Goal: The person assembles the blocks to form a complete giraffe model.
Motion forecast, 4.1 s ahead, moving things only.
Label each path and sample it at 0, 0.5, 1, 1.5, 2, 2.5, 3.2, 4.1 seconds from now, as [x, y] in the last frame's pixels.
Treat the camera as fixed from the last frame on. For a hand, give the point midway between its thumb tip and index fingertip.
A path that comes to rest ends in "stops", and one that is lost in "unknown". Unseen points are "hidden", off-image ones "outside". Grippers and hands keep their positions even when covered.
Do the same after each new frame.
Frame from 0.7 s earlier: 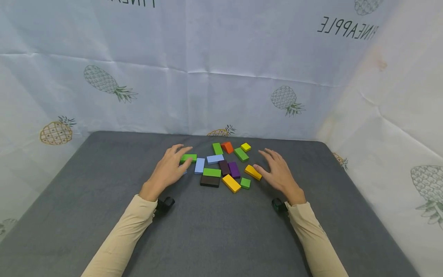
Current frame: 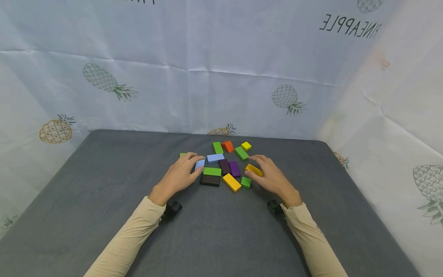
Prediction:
yellow rectangular block: [232, 182] [232, 182] [232, 182] [232, 182] [231, 186] [229, 190] [224, 193] [220, 194]
left hand: [203, 165] [209, 173] [211, 180] [211, 183] [210, 186] [210, 185] [212, 187] [217, 192]
right hand: [247, 167] [239, 174] [232, 182] [230, 186] [230, 190] [229, 195] stops

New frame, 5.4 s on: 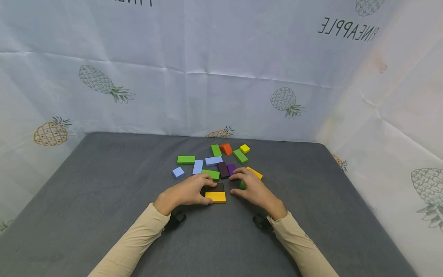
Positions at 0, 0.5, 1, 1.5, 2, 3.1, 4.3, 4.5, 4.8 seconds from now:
dark brown rectangular block: [215, 188] [215, 189] [214, 188] [215, 189] [213, 189] [209, 194] stops
yellow rectangular block: [216, 197] [215, 197] [216, 197] [215, 198] [214, 198] [208, 204] stops
purple rectangular block: [232, 169] [233, 171] [235, 175] [236, 177] [232, 189] [227, 203] stops
left hand: [215, 196] [215, 197] [215, 196] [214, 197] [213, 198] [206, 203] stops
right hand: [230, 188] [231, 188] [234, 185] [236, 186] [231, 193] [223, 207] [224, 203] [231, 191] [237, 184]

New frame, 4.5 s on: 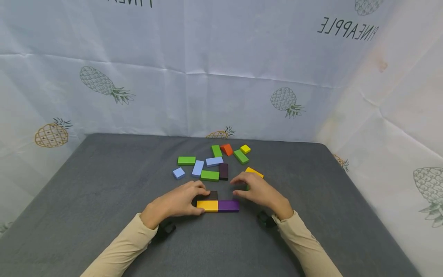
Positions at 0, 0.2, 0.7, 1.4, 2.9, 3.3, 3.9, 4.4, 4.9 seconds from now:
yellow rectangular block: [255, 172] [254, 173] [253, 176] [254, 174] [244, 178] [239, 181] [232, 189] [229, 193] [228, 196]
right hand: [232, 192] [238, 184] [245, 179] [251, 178] [242, 181] [237, 185] [230, 193] [227, 197] [222, 207]

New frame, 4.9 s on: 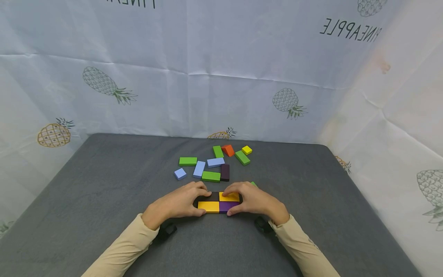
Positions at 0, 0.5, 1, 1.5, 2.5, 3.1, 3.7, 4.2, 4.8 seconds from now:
dark plum rectangular block: [225, 172] [225, 172] [225, 172] [225, 172] [225, 172] [226, 174] [228, 177] [231, 178] [233, 179]
right hand: [224, 207] [223, 206] [223, 206] [222, 205] [225, 183] [225, 179] [226, 181] [226, 182] [229, 183]

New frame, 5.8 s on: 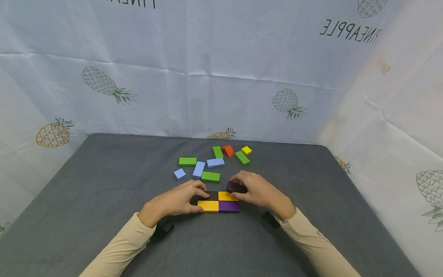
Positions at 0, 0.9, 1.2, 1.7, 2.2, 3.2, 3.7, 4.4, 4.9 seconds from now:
dark plum rectangular block: [236, 188] [239, 200] [239, 205] [239, 214] [239, 220] [236, 223] stops
right hand: [231, 191] [232, 203] [232, 209] [233, 219] [236, 228] [236, 227] [235, 223] [234, 212] [226, 197]

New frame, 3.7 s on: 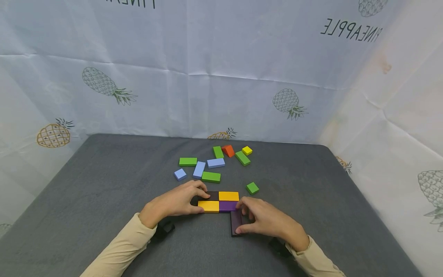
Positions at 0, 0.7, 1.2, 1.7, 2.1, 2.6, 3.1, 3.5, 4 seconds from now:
green rectangular block: [211, 177] [211, 177] [211, 177] [211, 177] [211, 177] [211, 177] [217, 178] [219, 178] [222, 178]
right hand: [236, 223] [234, 212] [227, 197] [217, 187] [213, 184] [211, 181] [214, 181] [215, 180] [219, 179]

